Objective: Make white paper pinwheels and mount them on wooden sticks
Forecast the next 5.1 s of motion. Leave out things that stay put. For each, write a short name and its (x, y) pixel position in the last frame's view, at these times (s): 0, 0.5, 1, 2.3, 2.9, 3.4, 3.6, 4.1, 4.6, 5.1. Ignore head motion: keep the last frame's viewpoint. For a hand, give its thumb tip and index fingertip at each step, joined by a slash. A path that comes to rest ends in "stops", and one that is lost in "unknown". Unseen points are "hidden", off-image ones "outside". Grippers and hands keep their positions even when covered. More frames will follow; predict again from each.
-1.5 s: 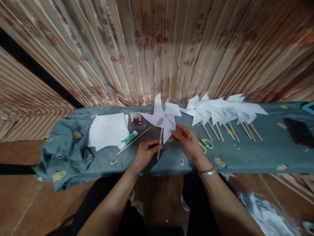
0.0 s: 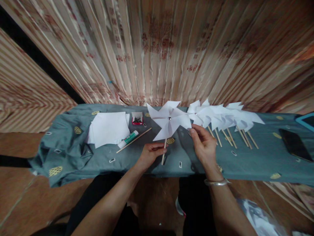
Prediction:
right hand: (191, 130)/(189, 126) (182, 133)/(181, 136) (166, 141)/(165, 145) (180, 133)/(183, 127) (172, 139)/(174, 132) (189, 132)/(192, 125) (188, 132)/(190, 127) (178, 136)/(178, 134) (179, 139)/(178, 139) (186, 132)/(190, 125)

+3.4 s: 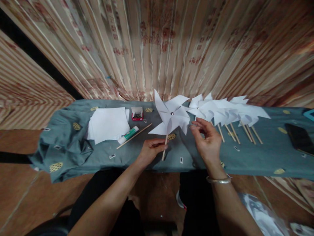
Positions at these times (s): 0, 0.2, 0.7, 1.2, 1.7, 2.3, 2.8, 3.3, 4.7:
white paper pinwheel on a wooden stick: (172, 116) (173, 116) (171, 115) (171, 115) (173, 116) (171, 115) (174, 115) (175, 113) (197, 108)
left hand: (169, 147)/(169, 142) (170, 148)/(169, 142) (169, 146)/(168, 140) (168, 145)/(168, 140) (170, 148)/(170, 143) (170, 146)/(169, 140) (171, 146)/(171, 142) (176, 145)/(175, 141) (172, 145)/(171, 138)
right hand: (191, 127)/(194, 120) (189, 127)/(192, 121) (179, 132)/(179, 129) (180, 134)/(179, 134) (188, 127)/(192, 120) (182, 131)/(185, 125) (165, 137)/(168, 133) (171, 137)/(170, 137) (201, 124)/(201, 125)

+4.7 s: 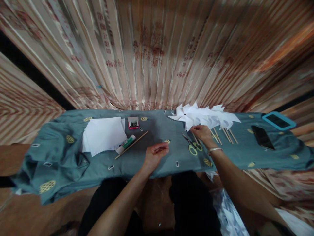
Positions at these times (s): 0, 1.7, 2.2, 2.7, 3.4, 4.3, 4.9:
square white paper sheet: (106, 135) (104, 135) (105, 135) (116, 123) (161, 139) (163, 146) (162, 149)
left hand: (170, 151)/(168, 145) (175, 180)/(177, 171) unknown
right hand: (191, 130)/(191, 131) (103, 154)/(103, 150) (103, 145)/(108, 146) (120, 122)/(127, 126) (172, 154)/(164, 151) (166, 169)/(165, 162) (169, 170)/(167, 157)

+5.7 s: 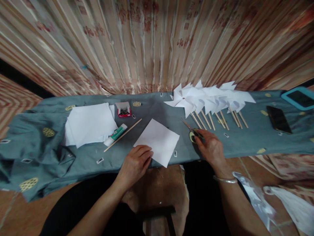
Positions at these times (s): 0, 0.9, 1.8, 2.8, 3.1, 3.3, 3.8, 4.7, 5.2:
square white paper sheet: (158, 141) (162, 144) (153, 135) (152, 135) (151, 134) (151, 135) (155, 139) stops
scissors with light green handles: (193, 133) (190, 135) (185, 133) (182, 138) (180, 140) (177, 142) (179, 143) stops
left hand: (150, 157)/(154, 153) (149, 144)/(145, 125) (142, 138)/(141, 138) (139, 137)/(138, 136) (138, 136)/(137, 136) (137, 136)/(137, 135) (141, 139)/(141, 138) stops
right hand: (197, 136)/(195, 130) (195, 139)/(192, 133) (187, 138)/(187, 132) (181, 141)/(174, 137) (176, 145)/(172, 137) (174, 147)/(170, 137) stops

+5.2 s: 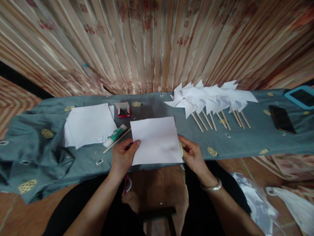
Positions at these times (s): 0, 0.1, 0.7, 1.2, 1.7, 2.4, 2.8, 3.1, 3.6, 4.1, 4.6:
scissors with light green handles: (181, 146) (181, 147) (191, 134) (196, 137) stops
left hand: (141, 141)/(141, 141) (142, 141)/(141, 141) (143, 142)/(143, 140) (140, 149)/(144, 143) (143, 154)/(148, 151) (156, 164)/(160, 150) (160, 169)/(160, 151) (161, 169)/(159, 150) (161, 169)/(160, 150) (162, 169)/(160, 150) (143, 165)/(144, 149)
right hand: (173, 146)/(169, 136) (172, 147)/(169, 137) (194, 141)/(196, 132) (199, 144)/(201, 137) (185, 147)/(186, 138) (165, 144)/(168, 132) (164, 144)/(164, 134) (163, 143)/(163, 134) (163, 143)/(163, 134) (161, 148)/(159, 139) (169, 149)/(166, 139)

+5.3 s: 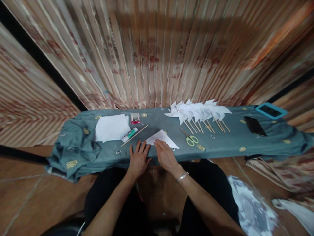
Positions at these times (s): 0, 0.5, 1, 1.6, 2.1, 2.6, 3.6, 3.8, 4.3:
square white paper sheet: (162, 139) (162, 141) (160, 141) (161, 142) (161, 142) (163, 137) (158, 142) (157, 142) (158, 150)
left hand: (149, 156)/(151, 145) (149, 157)/(150, 145) (148, 158)/(150, 146) (149, 157)/(149, 144) (149, 157)/(149, 145) (152, 155)/(148, 142) (143, 153)/(153, 145) (147, 154)/(156, 148) (150, 158)/(155, 156)
right hand: (160, 150)/(154, 143) (183, 155)/(177, 149) (168, 143)/(169, 138) (169, 142)/(169, 142) (169, 142)/(169, 139) (171, 142)/(171, 138) (171, 150)/(162, 144) (167, 150)/(161, 149) (169, 156)/(164, 148)

